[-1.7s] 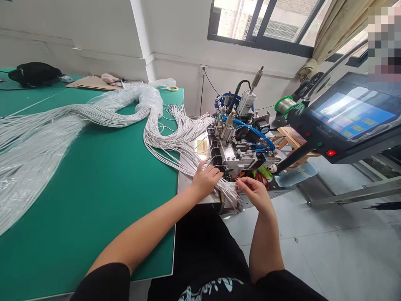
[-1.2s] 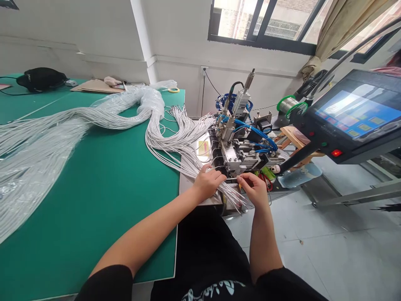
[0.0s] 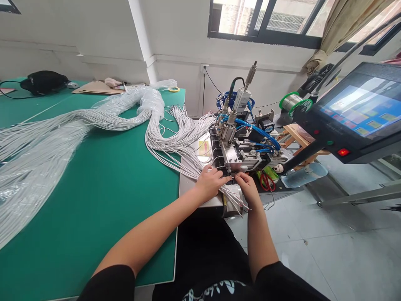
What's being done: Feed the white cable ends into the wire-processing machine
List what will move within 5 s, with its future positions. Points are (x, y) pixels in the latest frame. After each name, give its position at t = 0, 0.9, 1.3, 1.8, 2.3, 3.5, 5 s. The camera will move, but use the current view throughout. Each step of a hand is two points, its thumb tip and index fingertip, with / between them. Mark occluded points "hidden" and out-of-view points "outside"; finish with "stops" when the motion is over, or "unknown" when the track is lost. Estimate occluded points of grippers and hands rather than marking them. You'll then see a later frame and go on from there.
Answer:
white cable: (229, 177) (225, 174) (220, 167) (220, 167) (220, 167) hidden hidden
left hand: (219, 182)/(230, 177) (216, 181)/(222, 177) (222, 179)/(229, 174) (222, 180)/(230, 176) (225, 182)/(231, 176) (218, 184)/(227, 180) (223, 180)/(222, 182)
right hand: (235, 176)/(238, 182) (240, 178)/(241, 186) (240, 187)/(238, 187) (243, 186)/(240, 182) (243, 185)/(241, 182) (242, 183)/(240, 182) (243, 178)/(238, 177)

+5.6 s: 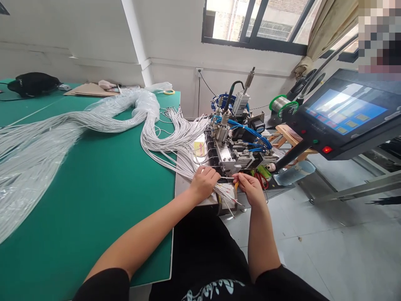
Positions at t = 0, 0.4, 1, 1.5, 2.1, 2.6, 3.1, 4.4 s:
left hand: (216, 176)/(216, 179) (217, 176)/(217, 178) (218, 176)/(221, 174) (215, 179)/(221, 175) (213, 182)/(225, 176) (215, 181)/(227, 176) (214, 181)/(220, 177) (217, 177)/(222, 173)
right hand: (239, 175)/(232, 176) (234, 175)/(234, 179) (230, 173)/(230, 179) (229, 174)/(230, 180) (230, 175)/(231, 181) (229, 174)/(232, 180) (236, 178)/(236, 185) (231, 173)/(232, 174)

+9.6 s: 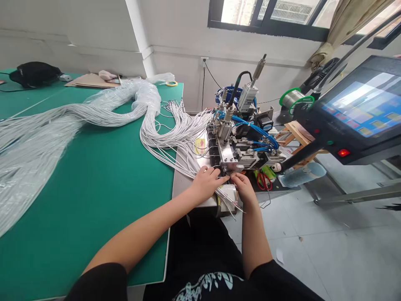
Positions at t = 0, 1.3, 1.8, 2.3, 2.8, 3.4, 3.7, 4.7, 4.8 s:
white cable: (227, 176) (215, 166) hidden hidden hidden hidden hidden hidden hidden
white cable: hidden hidden (220, 185) (222, 176) (222, 181) (224, 177) (224, 177) (215, 166) hidden
left hand: (217, 180)/(227, 176) (217, 178)/(221, 171) (218, 181)/(224, 174) (213, 174)/(213, 173) (213, 180)/(210, 181) (206, 182)/(219, 177) (206, 181)/(219, 177) (211, 177)/(219, 173) (211, 177)/(219, 173)
right hand: (230, 176)/(233, 182) (237, 190)/(236, 192) (221, 191)/(220, 190) (230, 178)/(231, 181) (230, 179)/(231, 182) (231, 175)/(233, 181) (230, 175)/(233, 181) (235, 187)/(233, 189) (232, 193)/(233, 193)

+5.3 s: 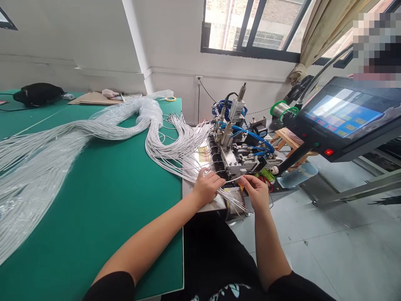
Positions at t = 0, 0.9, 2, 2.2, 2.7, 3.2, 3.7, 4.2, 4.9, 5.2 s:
white cable: (232, 181) (232, 181) (228, 181) (228, 181) (228, 181) (220, 171) hidden hidden hidden hidden
left hand: (220, 182)/(223, 182) (219, 184)/(228, 182) (214, 186)/(223, 182) (214, 187)/(223, 182) (213, 188)/(221, 182) (221, 181)/(223, 179) (222, 181)/(226, 179) (223, 183)/(226, 180) (219, 183)/(224, 183) (217, 186)/(222, 185)
right hand: (241, 178)/(239, 178) (238, 178)/(236, 178) (235, 179)/(238, 185) (235, 180)/(238, 185) (236, 180)/(238, 187) (240, 186)/(239, 188) (235, 194)/(231, 190) (236, 188)/(235, 187) (244, 180)/(241, 177) (244, 180)/(239, 177)

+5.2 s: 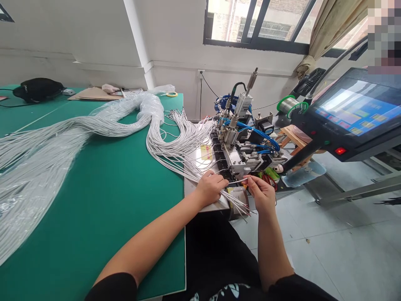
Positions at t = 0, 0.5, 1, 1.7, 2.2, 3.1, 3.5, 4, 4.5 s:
left hand: (220, 185)/(226, 184) (216, 189)/(230, 180) (216, 189)/(228, 180) (224, 182)/(224, 183) (221, 184)/(224, 185) (220, 187)/(234, 179) (220, 187)/(235, 179) (221, 185)/(237, 180) (218, 187)/(228, 181)
right hand: (249, 179)/(243, 177) (245, 179)/(242, 179) (239, 177)/(240, 182) stops

